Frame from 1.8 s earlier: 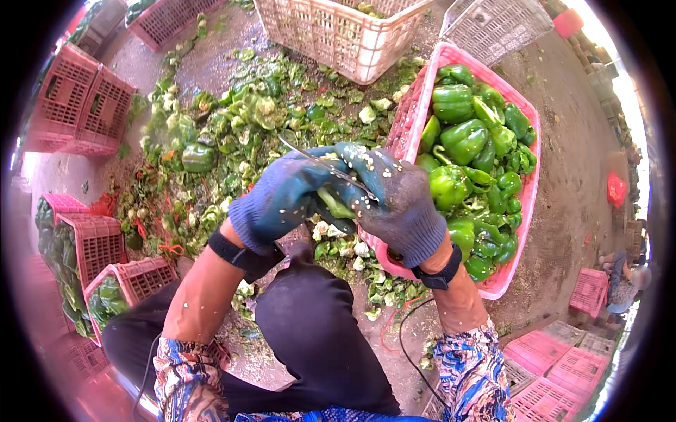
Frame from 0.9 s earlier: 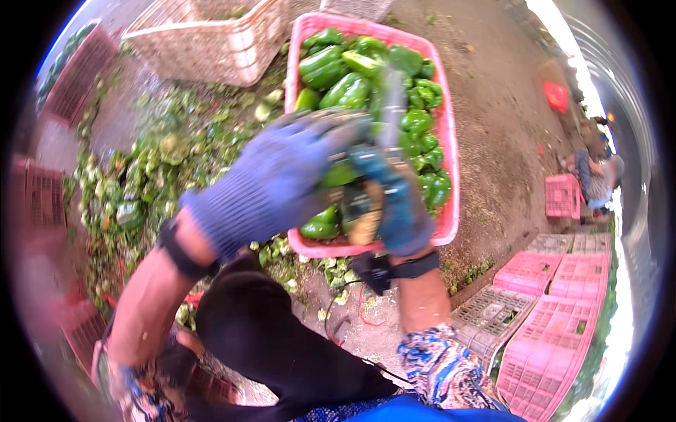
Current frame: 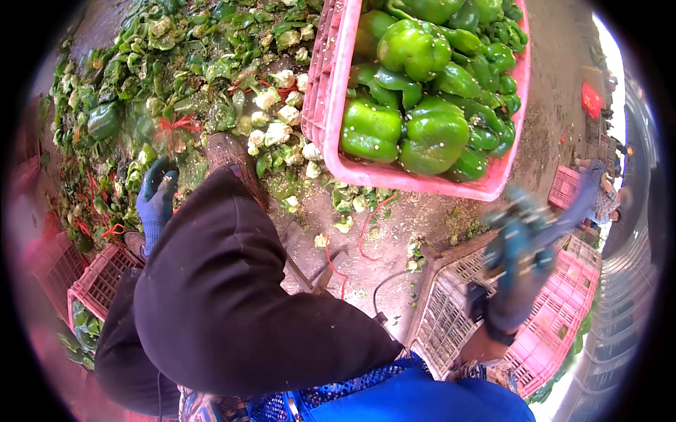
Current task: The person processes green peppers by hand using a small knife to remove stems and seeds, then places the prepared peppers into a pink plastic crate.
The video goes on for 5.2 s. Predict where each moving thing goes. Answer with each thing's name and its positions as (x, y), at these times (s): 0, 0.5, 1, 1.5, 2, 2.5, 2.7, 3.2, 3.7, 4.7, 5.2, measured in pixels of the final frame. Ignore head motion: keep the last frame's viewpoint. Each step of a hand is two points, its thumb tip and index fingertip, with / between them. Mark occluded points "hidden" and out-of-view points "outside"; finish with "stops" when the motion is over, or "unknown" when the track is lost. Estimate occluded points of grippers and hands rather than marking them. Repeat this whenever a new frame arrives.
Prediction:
curved knife with wooden handle: (560, 227) (328, 188) (259, 55) (221, 85) (228, 65) (254, 46) (239, 60) (203, 123) (201, 94) (544, 88) (211, 82)
small green pepper scrap: hidden hidden hidden (190, 97) (201, 143) hidden hidden hidden hidden hidden hidden
long green pepper piece: hidden hidden hidden hidden hidden (229, 55) (210, 72) (192, 104) (186, 117) hidden hidden
left hand: (165, 171)/(158, 154) (167, 188)/(163, 175) (187, 146)/(186, 143) (198, 123)/(189, 106) (197, 153)/(190, 140) (190, 135)/(186, 123) (187, 104)/(184, 94) (179, 115)/(191, 104) (179, 137)/(180, 114) (164, 156)/(167, 145) (158, 170)/(155, 163)
right hand: (509, 216)/(512, 189) (321, 206)/(320, 195) (240, 79)/(248, 73) (215, 113)/(221, 98) (216, 90)/(228, 67) (231, 68)/(242, 60) (214, 96)/(223, 80) (210, 126)/(203, 112) (195, 122)/(191, 114) (530, 96)/(516, 92) (209, 116)/(214, 107)

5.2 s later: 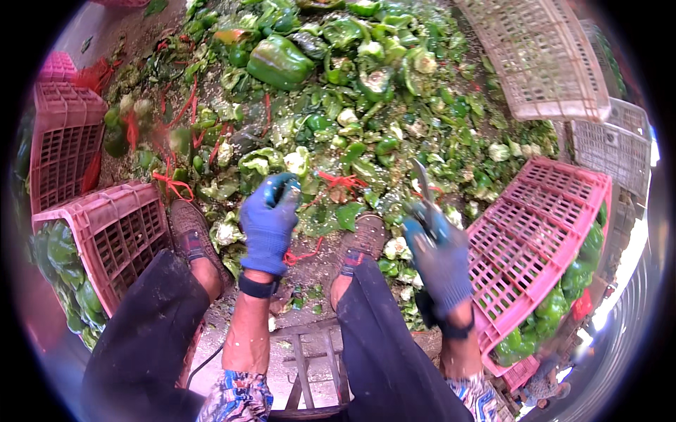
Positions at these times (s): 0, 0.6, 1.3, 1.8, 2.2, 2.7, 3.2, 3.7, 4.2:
curved knife with wooden handle: (426, 193) (354, 201) (460, 228) (472, 237) (482, 246) (500, 260) (589, 309) hidden hidden
small dark green pepper piece: (349, 215) (346, 217) (429, 246) hidden hidden hidden hidden hidden hidden
dark green pepper piece: hidden (256, 204) (256, 204) (256, 204) (269, 208) (284, 213) hidden hidden hidden
left hand: (286, 192)/(286, 179) (332, 238)/(328, 226) (406, 259)/(401, 245) (263, 197)/(257, 180) (258, 205)/(249, 187) (272, 212)/(272, 203) (447, 223)/(449, 190) (298, 225)/(291, 205) (298, 221)/(285, 200)
right hand: (404, 220)/(405, 211) (350, 224)/(355, 209) (422, 256)/(428, 239) (569, 312)/(567, 299) (570, 305)/(560, 309) (466, 291)/(479, 263) (561, 308)/(558, 290) (569, 301)/(563, 295) (573, 343)/(577, 332)

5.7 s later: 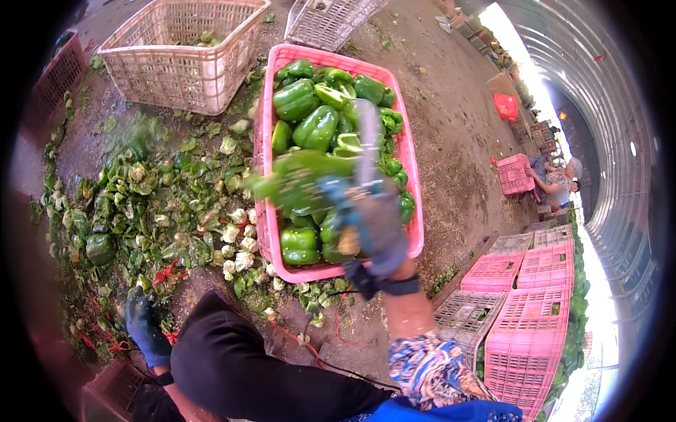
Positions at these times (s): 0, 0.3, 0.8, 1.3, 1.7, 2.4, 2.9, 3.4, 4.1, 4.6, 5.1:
curved knife with wooden handle: (367, 158) (429, 158) (416, 123) (484, 126) (200, 161) (217, 184) (225, 217) (207, 270) (217, 231) (211, 232) (200, 230)
green pepper top with long stem: hidden hidden hidden hidden hidden (197, 210) (195, 243) (190, 272) (199, 262) (203, 270) (199, 275)
left hand: (138, 292)/(138, 280) (167, 279)/(168, 267) (206, 265)/(209, 254) (205, 283)/(199, 277) (194, 260)/(184, 249) (179, 231)/(176, 218) (176, 260)/(173, 242) (183, 282)/(175, 264) (202, 272)/(183, 257) (196, 262)/(192, 250) (184, 267)/(189, 255)
right hand: (325, 182)/(323, 190) (405, 164)/(405, 172) (391, 139)/(395, 147) (492, 138)/(503, 134) (204, 189)/(204, 170) (206, 210)/(208, 212) (213, 252)/(214, 247) (214, 294)/(204, 276) (201, 267)/(210, 259) (205, 277)/(200, 254) (195, 271)/(195, 258)

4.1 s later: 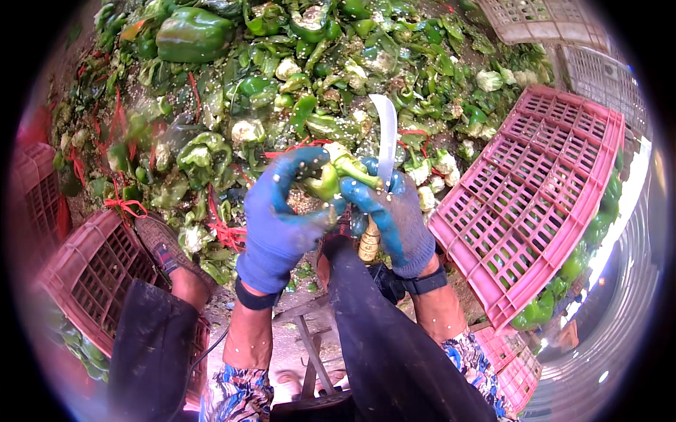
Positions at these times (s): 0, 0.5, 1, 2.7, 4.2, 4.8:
curved knife with wooden handle: (387, 153) (388, 155) (378, 143) hidden (448, 102) (435, 53)
green pepper top with long stem: (333, 174) (338, 195) (332, 204) (505, 303) hidden hidden
left hand: (331, 195)/(311, 152) (343, 183)/(332, 150) (319, 181)/(325, 157) (525, 313)/(481, 229) (242, 197)/(238, 176) (294, 144)/(290, 119)
right hand: (336, 187)/(340, 172) (334, 206)/(344, 167) (332, 196)/(330, 167) (531, 311)/(539, 266) (413, 119)/(425, 109) (398, 53)/(404, 56)

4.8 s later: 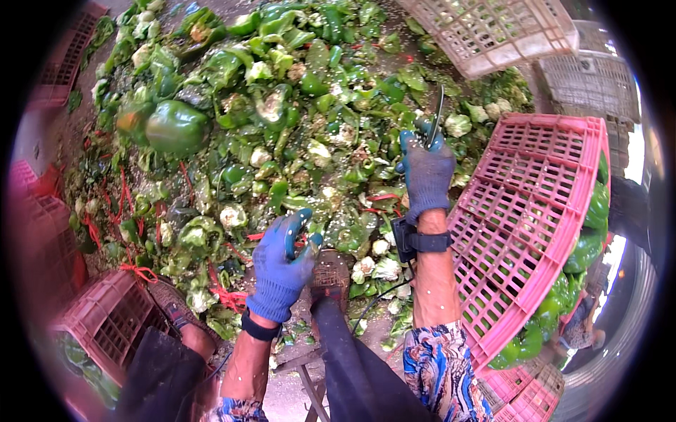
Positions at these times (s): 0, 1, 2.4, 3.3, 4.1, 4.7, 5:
curved knife with wooden handle: (435, 124) (354, 157) (315, 208) (303, 231) (401, 231) (556, 273) (582, 281)
light green pepper chunk: hidden hidden (280, 254) (288, 274) (349, 278) hidden hidden
left hand: (306, 237)/(300, 213) (222, 271)/(215, 256) (270, 267)/(253, 234) (287, 288)/(269, 244) (284, 290)/(260, 274) (233, 222)/(223, 199) (217, 204)/(209, 175)
right hand: (399, 130)/(404, 129) (323, 181)/(324, 169) (293, 245)/(283, 234) (282, 275)/(278, 260) (337, 285)/(343, 256) (602, 264)/(591, 236) (599, 239)/(587, 237)

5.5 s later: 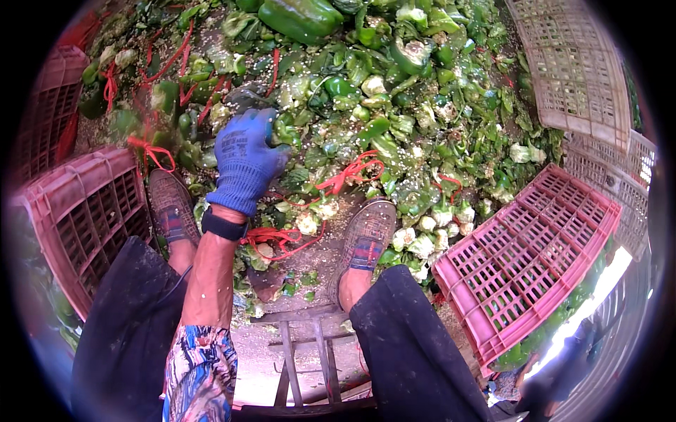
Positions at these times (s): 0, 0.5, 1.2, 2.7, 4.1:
curved knife with wooden handle: (524, 294) (439, 216) (383, 179) (395, 178) (418, 192)
hollow broken green pepper: (283, 132) (282, 150) (341, 193) (358, 204) (375, 222)
left hand: (279, 141)/(266, 110) (270, 163)/(264, 123) (343, 212)/(342, 158) (361, 214)/(352, 184) (352, 245)/(354, 209)
right hand: (587, 319)/(590, 306) (406, 238)/(406, 222) (348, 206)/(350, 172) (375, 198)/(358, 185) (390, 201)/(383, 197)

